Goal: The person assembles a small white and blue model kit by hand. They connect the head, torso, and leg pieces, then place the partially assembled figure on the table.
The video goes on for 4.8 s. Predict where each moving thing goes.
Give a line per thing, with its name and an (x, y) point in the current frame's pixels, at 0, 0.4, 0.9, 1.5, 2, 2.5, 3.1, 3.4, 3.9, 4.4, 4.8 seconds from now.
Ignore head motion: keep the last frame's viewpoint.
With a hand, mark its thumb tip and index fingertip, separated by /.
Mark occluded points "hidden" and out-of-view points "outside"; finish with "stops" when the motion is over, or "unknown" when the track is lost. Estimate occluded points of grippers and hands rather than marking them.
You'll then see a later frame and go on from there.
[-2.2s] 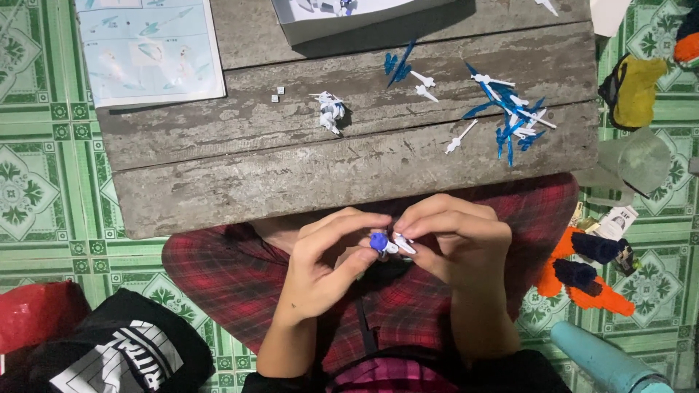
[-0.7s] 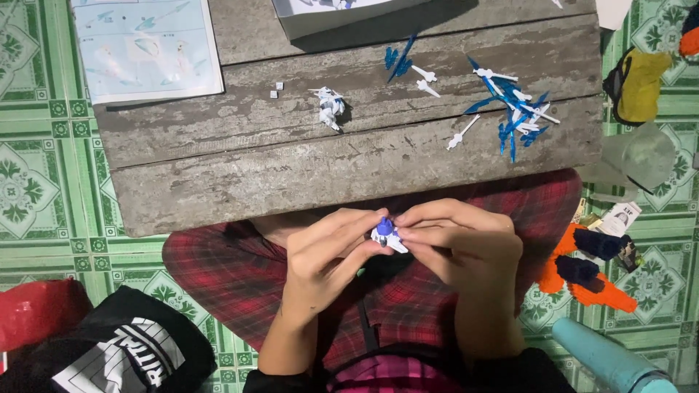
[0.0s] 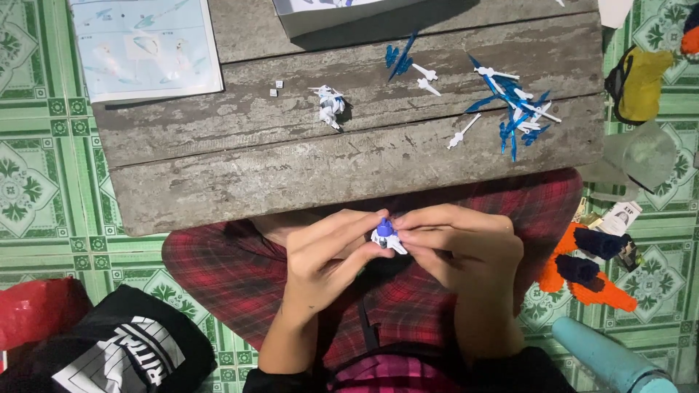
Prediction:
blue and white model waist piece: (384, 231) (382, 231) (384, 227) (383, 200) (379, 201) (381, 199) (404, 161) (404, 127) (413, 124) (415, 142) (409, 136)
small white skirt armor piece: (396, 245) (393, 245) (401, 233) (394, 208) (389, 208) (390, 205) (412, 168) (420, 132) (428, 127) (428, 140) (416, 134)
white model head and torso: (331, 106) (331, 106) (331, 106) (331, 106) (331, 106) (331, 106) (331, 106) (331, 106) (359, 142) (358, 158) (363, 159)
left hand: (388, 251)/(382, 215) (384, 241)/(381, 218) (386, 237)/(385, 210) (387, 212)/(388, 180) (396, 212)/(390, 182) (394, 207)/(391, 179) (405, 192)/(402, 138) (353, 97)/(336, 51) (364, 130)/(360, 106) (359, 150)/(351, 133) (371, 159)/(356, 137)
right hand: (406, 252)/(404, 235) (396, 239)/(398, 243) (406, 233)/(399, 223) (395, 209)/(397, 203) (390, 207)/(394, 205) (394, 210)/(398, 194) (406, 183)/(410, 151) (405, 133)/(405, 117) (417, 136)/(415, 109) (422, 145)/(421, 129) (410, 141)/(413, 132)

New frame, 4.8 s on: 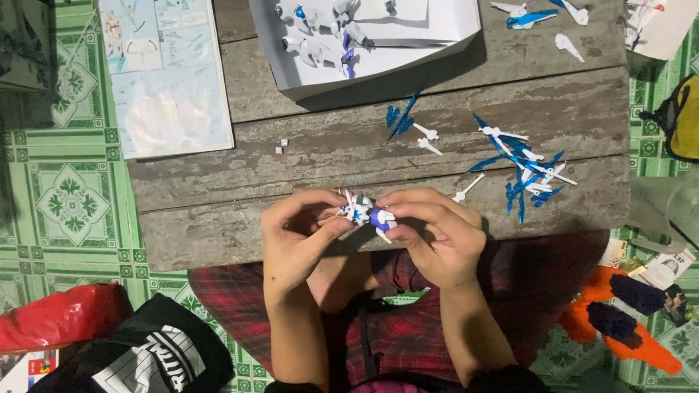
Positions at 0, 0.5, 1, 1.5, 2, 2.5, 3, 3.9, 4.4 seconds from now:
blue and white model waist piece: (379, 218) (378, 213) (377, 210) (378, 212) (378, 213) (373, 223) (375, 223) (364, 234) (371, 225)
small white skirt armor piece: (387, 216) (387, 210) (387, 208) (387, 210) (385, 210) (381, 223) (384, 219) (374, 231) (382, 225)
left hand: (353, 222)/(340, 200) (360, 218)/(345, 199) (362, 215)/(347, 200) (364, 218)/(349, 203) (363, 218)/(348, 205) (359, 223)/(347, 206) (357, 218)/(348, 200) (349, 242)/(334, 229) (349, 237)/(336, 232)
right hand: (378, 225)/(386, 212) (381, 221)/(382, 205) (384, 217)/(387, 207) (383, 215)/(386, 210) (382, 214)/(384, 209) (369, 229)/(372, 212) (370, 222)/(377, 209) (360, 235)/(367, 221) (380, 226)/(374, 214)

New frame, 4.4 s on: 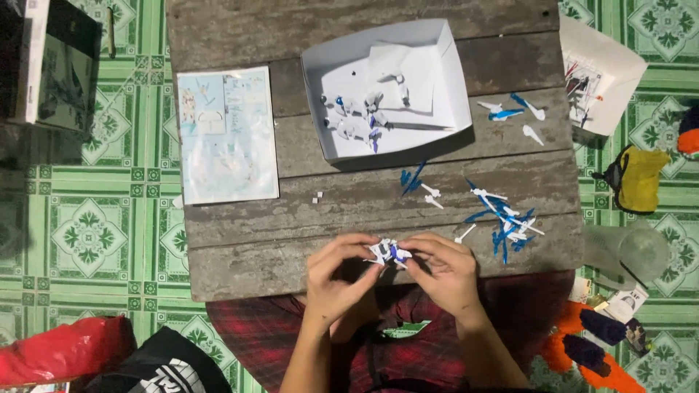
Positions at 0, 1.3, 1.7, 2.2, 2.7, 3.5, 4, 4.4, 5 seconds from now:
blue and white model waist piece: (395, 253) (399, 223) (407, 227) (406, 237) (394, 253) (392, 257) (387, 251) (389, 244) (388, 244)
small white skirt armor piece: (403, 253) (404, 222) (412, 223) (411, 231) (401, 248) (398, 253) (396, 247) stops
white model head and torso: (382, 251) (387, 221) (393, 226) (391, 235) (382, 244) (380, 249) (375, 244) (386, 231) (384, 231)
left hand: (382, 261)/(373, 257) (391, 232)/(380, 228) (398, 237)/(385, 233) (395, 244)/(383, 238) (388, 253)/(374, 243) (382, 256)/(371, 242) (377, 251)/(370, 238) (383, 254)/(376, 248) (379, 253)/(380, 250)
right hand: (400, 255)/(396, 246) (409, 231)/(408, 215) (417, 230)/(416, 215) (417, 243)/(414, 227) (404, 261)/(407, 243) (394, 268)/(405, 258) (398, 260)/(401, 251) (401, 247)/(400, 246) (403, 242)/(400, 238)

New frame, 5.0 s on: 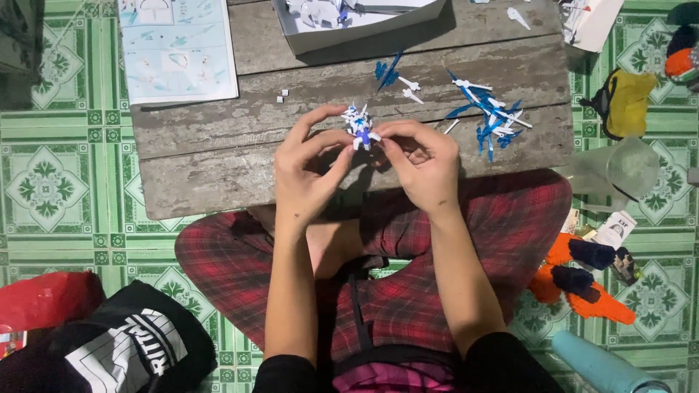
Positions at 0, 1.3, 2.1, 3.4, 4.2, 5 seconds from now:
blue and white model waist piece: (363, 136) (361, 153) (366, 135) (421, 92) (398, 66) (415, 73)
small white skirt armor piece: (374, 136) (373, 155) (374, 129) hidden (407, 57) (424, 62)
white model head and torso: (357, 120) (356, 132) (347, 129) (415, 80) (375, 59) (391, 68)
white model leg with blue foot: (317, 12) (317, 12) (317, 12) (330, 20) (469, 74) (443, 98)
left hand: (351, 145)/(353, 141) (356, 167)/(345, 154) (369, 150)/(357, 109) (402, 99)/(427, 65) (395, 82)/(398, 44) (401, 86)/(414, 54)
right hand: (380, 137)/(377, 133) (404, 140)/(398, 137) outside (336, 17)/(344, 5) (461, 87)/(464, 50) (426, 97)/(428, 75)

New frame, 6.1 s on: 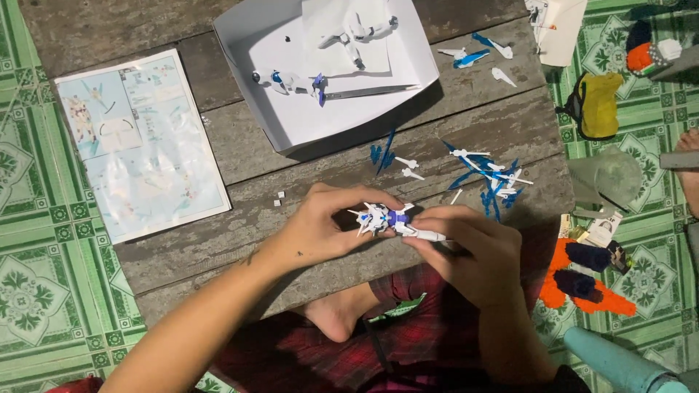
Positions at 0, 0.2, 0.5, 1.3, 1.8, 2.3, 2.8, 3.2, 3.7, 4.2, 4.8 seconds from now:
blue and white model waist piece: (395, 219) (398, 220) (399, 219) (399, 219) (399, 214) (401, 207) (397, 204) (395, 204) (395, 203) (396, 205) (389, 199)
small white skirt armor piece: (405, 207) (407, 208) (406, 206) (406, 208) (406, 204) (405, 197) (403, 194) stops
white model head and torso: (375, 218) (376, 218) (377, 219) (379, 217) (380, 213) (382, 201) (377, 200) (374, 199) (371, 198) (374, 200) (376, 180)
white model leg with blue foot: (427, 234) (429, 233) (430, 231) (429, 232) (432, 227) (434, 222) (429, 222) (424, 223) (423, 223) (422, 225) (388, 223)
left hand: (388, 232)/(396, 207) (390, 232)/(397, 208) (386, 231)/(397, 204) (383, 235)/(397, 208) (384, 231)/(396, 202) (391, 228)/(397, 185) (387, 227)/(390, 192) (387, 224)/(388, 188) (380, 219)/(384, 183) (378, 226)/(382, 187) (374, 207)/(377, 168)
right hand: (412, 231)/(415, 224) (411, 235)/(415, 226) (413, 234)/(416, 224) (417, 236)/(416, 228) (416, 230)/(429, 214) (413, 226)/(429, 205) (404, 220)/(421, 213) (398, 220)/(420, 217) (399, 222)/(426, 216) (399, 221)/(424, 218) (377, 233)/(401, 222)

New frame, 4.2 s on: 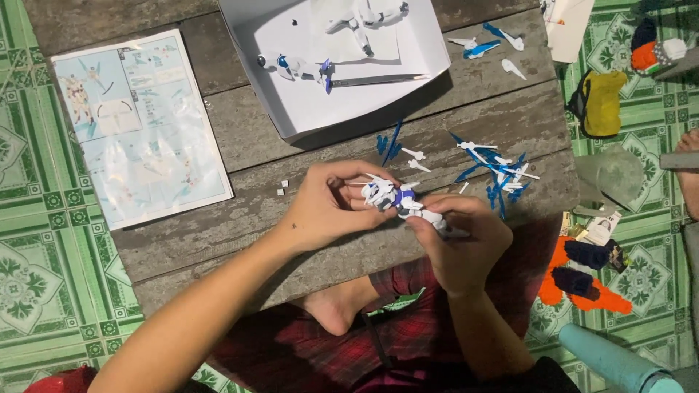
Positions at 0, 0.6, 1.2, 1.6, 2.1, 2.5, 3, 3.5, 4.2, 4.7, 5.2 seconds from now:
blue and white model waist piece: (403, 199) (396, 192) (373, 174) (360, 175) (368, 176) (378, 183) (382, 188) (384, 191) (394, 209) (394, 215) (386, 210)
small white skirt armor piece: (410, 187) (407, 186) (388, 176) (370, 172) (380, 178) (392, 183) (396, 188) (398, 191) (405, 205) (404, 210) (399, 207)
white model head and torso: (380, 193) (383, 173) (368, 151) (351, 149) (359, 156) (368, 163) (371, 169) (374, 174) (373, 196) (371, 203) (371, 192)
white model leg with blue foot: (430, 218) (396, 215) (368, 216) (371, 221) (380, 219) (386, 226) (389, 227) (393, 228) (390, 222) (390, 229) (396, 234)
white model leg with blue foot: (296, 68) (296, 68) (261, 58) (320, 5) (410, 201) (402, 205) (401, 204) (403, 203) (410, 221) (426, 224) (421, 227)
left hand: (384, 220)/(389, 180) (381, 200)/(384, 160) (356, 184)/(371, 121) (340, 194)/(371, 123) (371, 201)/(374, 138) (375, 211)/(375, 147) (381, 213)/(378, 150) (381, 216)/(379, 155) (389, 226)/(384, 178) (395, 230)/(392, 192) (389, 232)/(389, 183)
right hand: (406, 215)/(431, 212) (384, 226)/(408, 215) (273, 76)/(254, 41) (330, 39)/outside (404, 204)/(400, 165) (405, 214)/(402, 180) (402, 216)/(402, 184) (397, 209)/(403, 186) (405, 209)/(408, 190) (407, 219)/(403, 201) (401, 231)/(401, 202)

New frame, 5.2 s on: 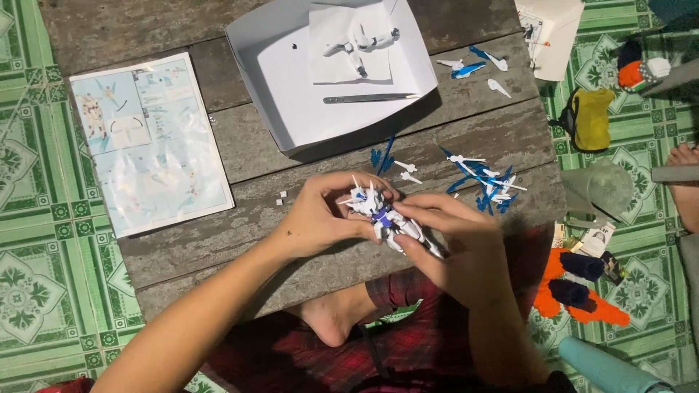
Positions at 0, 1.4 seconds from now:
white model leg with blue foot: (415, 234) (393, 232)

